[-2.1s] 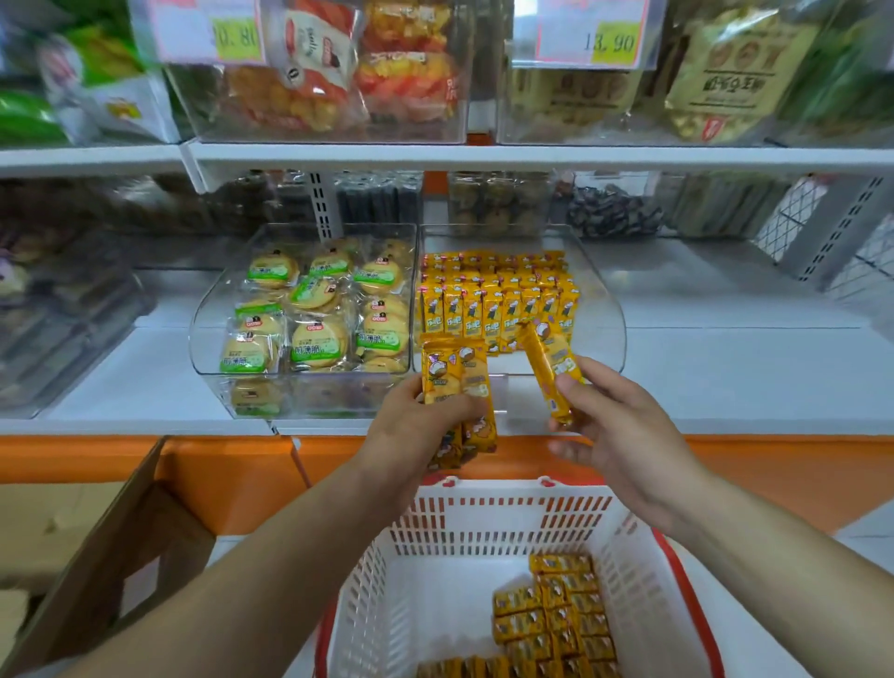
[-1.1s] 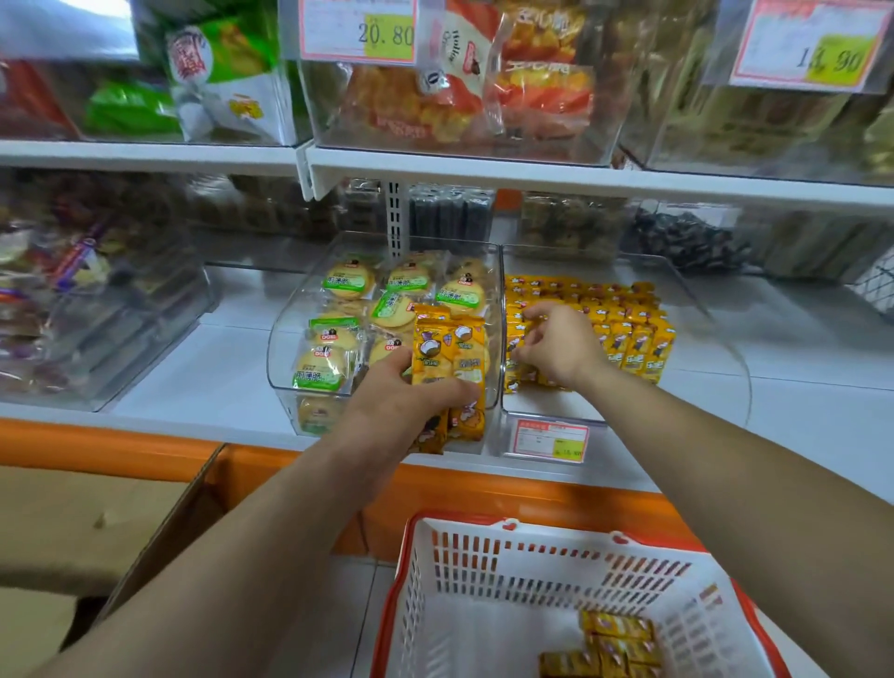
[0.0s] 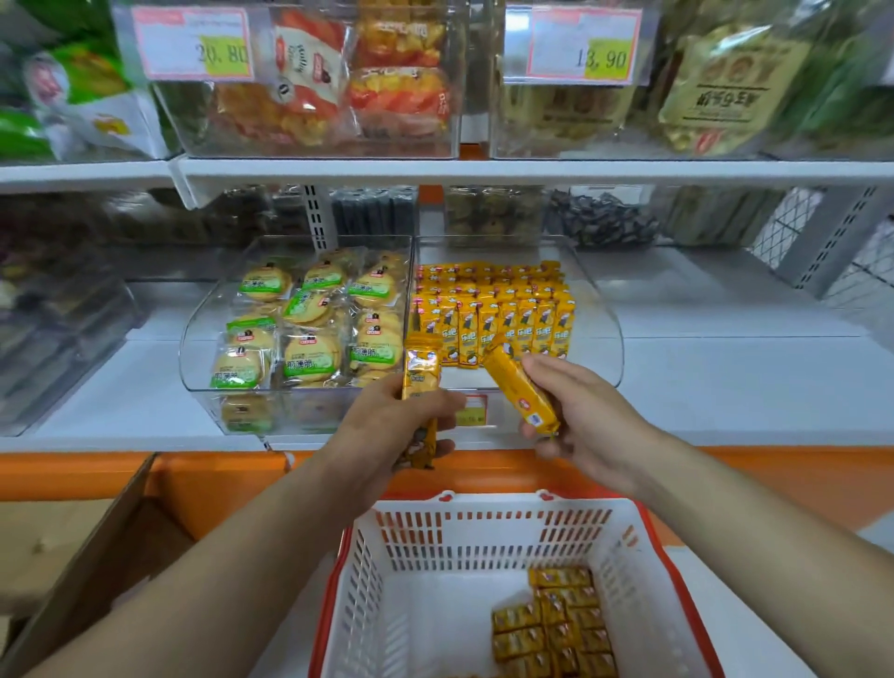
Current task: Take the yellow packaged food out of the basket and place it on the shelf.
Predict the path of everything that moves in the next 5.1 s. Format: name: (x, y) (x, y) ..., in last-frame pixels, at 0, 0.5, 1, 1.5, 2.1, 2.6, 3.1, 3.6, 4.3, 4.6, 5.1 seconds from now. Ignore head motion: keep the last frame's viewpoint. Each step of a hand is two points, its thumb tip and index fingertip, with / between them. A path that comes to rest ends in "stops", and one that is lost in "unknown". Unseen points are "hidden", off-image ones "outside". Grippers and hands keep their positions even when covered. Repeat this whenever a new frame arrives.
yellow snack packet: (522, 391) (469, 330) (451, 345) stops
yellow snack packet: (422, 384) (362, 365) (363, 348) (447, 382) (493, 422) (500, 337) (471, 347) stops
yellow snack packet: hidden hidden (337, 357) (410, 396) (426, 406) (397, 412) (385, 389) (413, 397) (465, 399) (475, 399) (507, 341)
left hand: (467, 400)/(452, 388) (394, 380)/(385, 379) (372, 365)/(367, 362) (454, 404)/(454, 389) (471, 394)/(461, 383) (419, 419)/(412, 403) (398, 397)/(395, 364) (424, 401)/(416, 376) (475, 392)/(463, 384) (486, 398)/(474, 375) (429, 374)/(388, 330)
right hand: (520, 361)/(505, 359) (470, 327)/(485, 297) (449, 336)/(459, 305) (474, 372)/(461, 344) (468, 448)/(478, 371) (489, 341)/(505, 302) (462, 351)/(470, 311) (503, 368)/(496, 346) (483, 420)/(489, 416) (485, 359)/(471, 332) (504, 324)/(504, 309)

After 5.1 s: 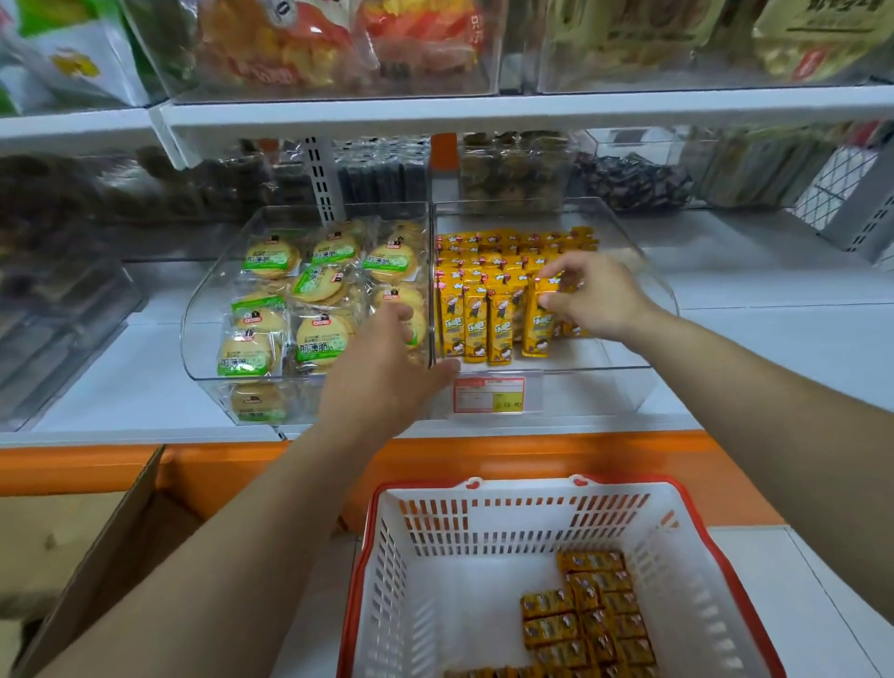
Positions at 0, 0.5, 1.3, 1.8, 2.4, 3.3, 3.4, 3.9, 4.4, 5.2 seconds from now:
yellow snack packet: hidden hidden hidden (547, 603) (568, 576) (657, 505) (642, 474) (567, 390) (548, 403) (584, 387)
yellow snack packet: hidden hidden hidden hidden hidden (707, 572) (693, 527) (528, 372) (511, 402) (462, 392)
left hand: (459, 355)/(410, 307) (471, 367)/(430, 331) (538, 610)/(519, 578) (559, 624)/(539, 590) (546, 589)/(538, 559) (694, 608)/(653, 510) (678, 553)/(622, 449) (563, 358)/(555, 377) (569, 377)/(539, 368) (515, 382)/(479, 341)
right hand: (537, 297)/(537, 280) (524, 305)/(537, 274) (598, 584)/(598, 570) (564, 598)/(581, 580) (564, 592)/(565, 572) (685, 524)/(653, 500) (665, 469)/(654, 464) (579, 377)/(574, 385) (540, 425)/(556, 342) (575, 400)/(583, 317)

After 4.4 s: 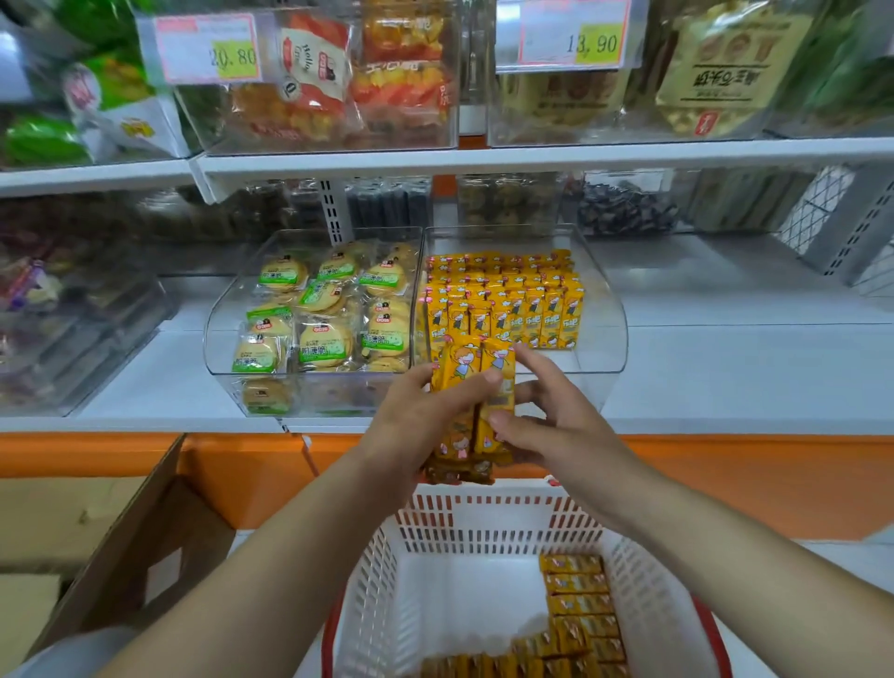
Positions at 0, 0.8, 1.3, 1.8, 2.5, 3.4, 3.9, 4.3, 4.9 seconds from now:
yellow snack packet: (496, 396) (525, 383) (529, 325) (521, 334) stops
yellow snack packet: (460, 391) (417, 380) (399, 366) (407, 363) (492, 421) (539, 314) (542, 330) stops
yellow snack packet: hidden hidden hidden hidden (453, 400) (419, 355) (430, 371) (504, 394) (541, 399)
yellow snack packet: hidden hidden hidden hidden (463, 465) (426, 427) (421, 438) (479, 470) (486, 434)
left hand: (505, 371)/(490, 366) (458, 373)/(434, 341) (438, 363)/(418, 350) (439, 359)/(417, 348) (491, 370)/(480, 371) (452, 332)/(448, 336) (462, 355)/(449, 349) (548, 399)/(522, 386) (565, 408)/(532, 383)
right hand: (483, 410)/(498, 344) (516, 392)/(522, 324) (531, 333)/(534, 298) (521, 339)/(518, 303) (485, 410)/(491, 329) (548, 316)/(542, 286) (540, 334)/(542, 296) (540, 367)/(532, 354) (564, 369)/(555, 347)

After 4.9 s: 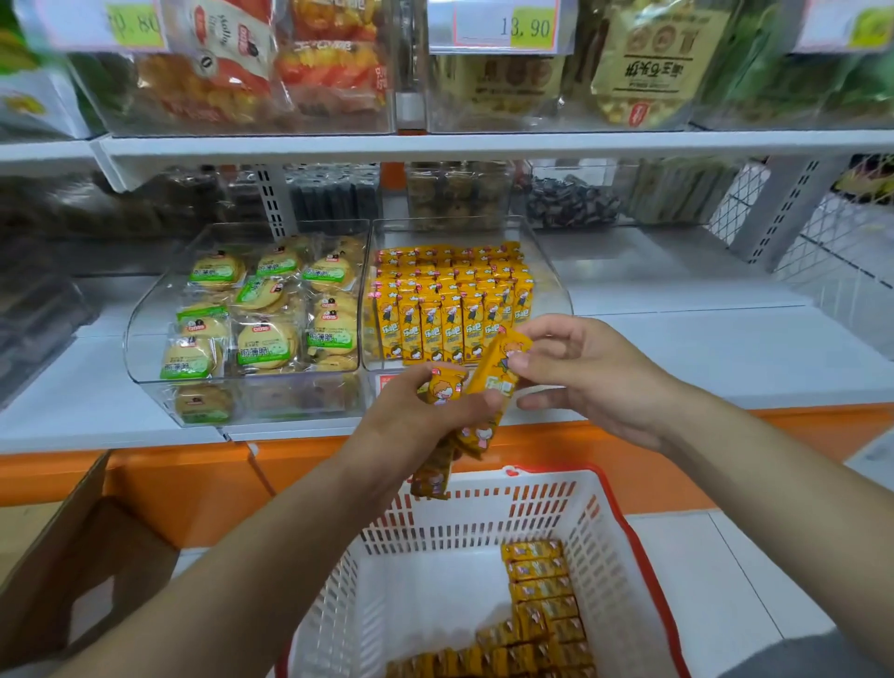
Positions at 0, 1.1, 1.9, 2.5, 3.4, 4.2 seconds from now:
yellow snack packet: (492, 391) (521, 315) (529, 325) stops
yellow snack packet: (437, 431) (417, 398) (498, 364) (548, 304) (507, 317) (511, 329)
left hand: (515, 400)/(483, 376) (435, 364)/(418, 347) (508, 400)/(493, 365) (487, 311)/(485, 280) (490, 306)/(482, 289) (489, 500)/(487, 469)
right hand: (512, 361)/(504, 339) (531, 299)/(525, 274) (528, 337)/(519, 323) (562, 302)/(564, 272) (500, 300)/(494, 276) (556, 488)/(562, 476)

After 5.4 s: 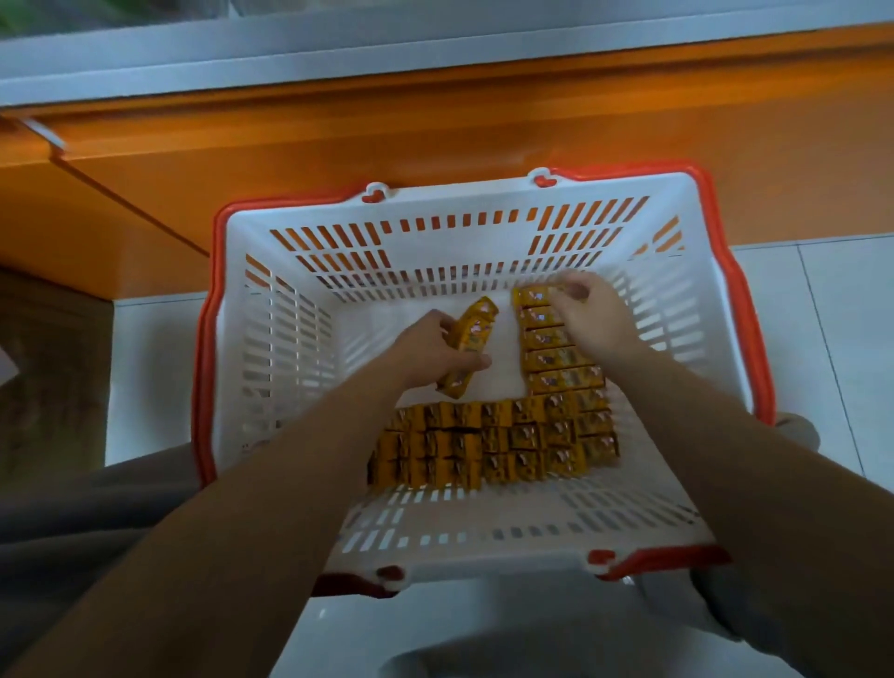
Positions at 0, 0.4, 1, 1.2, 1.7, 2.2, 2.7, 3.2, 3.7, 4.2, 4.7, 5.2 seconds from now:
yellow snack packet: (542, 295) (523, 297) (519, 299) (516, 297) (510, 300) (607, 314) hidden hidden hidden hidden outside outside
yellow snack packet: (542, 317) (534, 319) (520, 322) (516, 319) (510, 324) (559, 280) hidden hidden hidden hidden hidden hidden
yellow snack packets: (468, 345) (473, 328) (475, 327) (474, 328) (470, 330) (449, 274) hidden hidden hidden hidden hidden hidden
left hand: (491, 356)/(459, 327) (497, 329)/(461, 321) (497, 329)/(463, 298) (497, 329)/(462, 300) (493, 331)/(461, 306) (500, 288)/(469, 272) unknown
right hand: (547, 290)/(558, 274) (534, 327)/(545, 293) (519, 321)/(540, 288) (507, 323)/(531, 288) (513, 293)/(515, 279) (594, 263)/(570, 208) unknown

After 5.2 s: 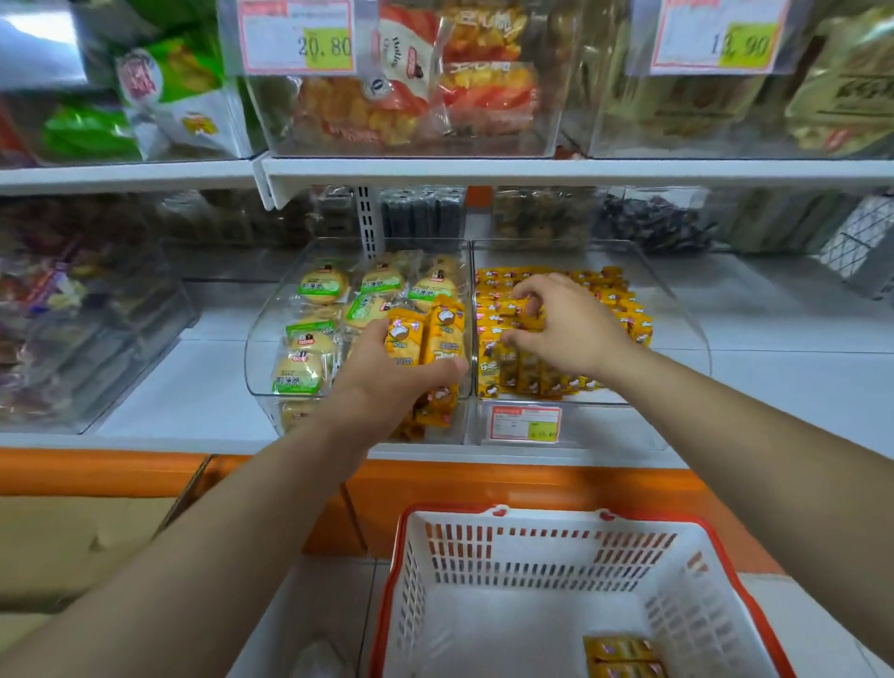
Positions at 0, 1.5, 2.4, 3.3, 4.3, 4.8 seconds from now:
yellow snack packet: (444, 356) (586, 391) (512, 363) hidden (513, 364) (513, 364)
yellow snack packet: hidden (474, 353) (443, 371) (605, 399) (587, 345) (537, 359)
yellow snack packets: (404, 352) (447, 352) (416, 362) (532, 394) (460, 398) (446, 388)
left hand: (468, 357)/(411, 317) (499, 350)/(469, 331) (456, 365)/(444, 353) (589, 386)/(571, 371) (483, 399)/(475, 347) (466, 385)/(451, 353)
right hand: (501, 337)/(511, 296) (574, 397)/(561, 331) (511, 359)/(515, 322) (629, 382)/(623, 370) (583, 343)/(598, 300) (532, 360)/(538, 327)

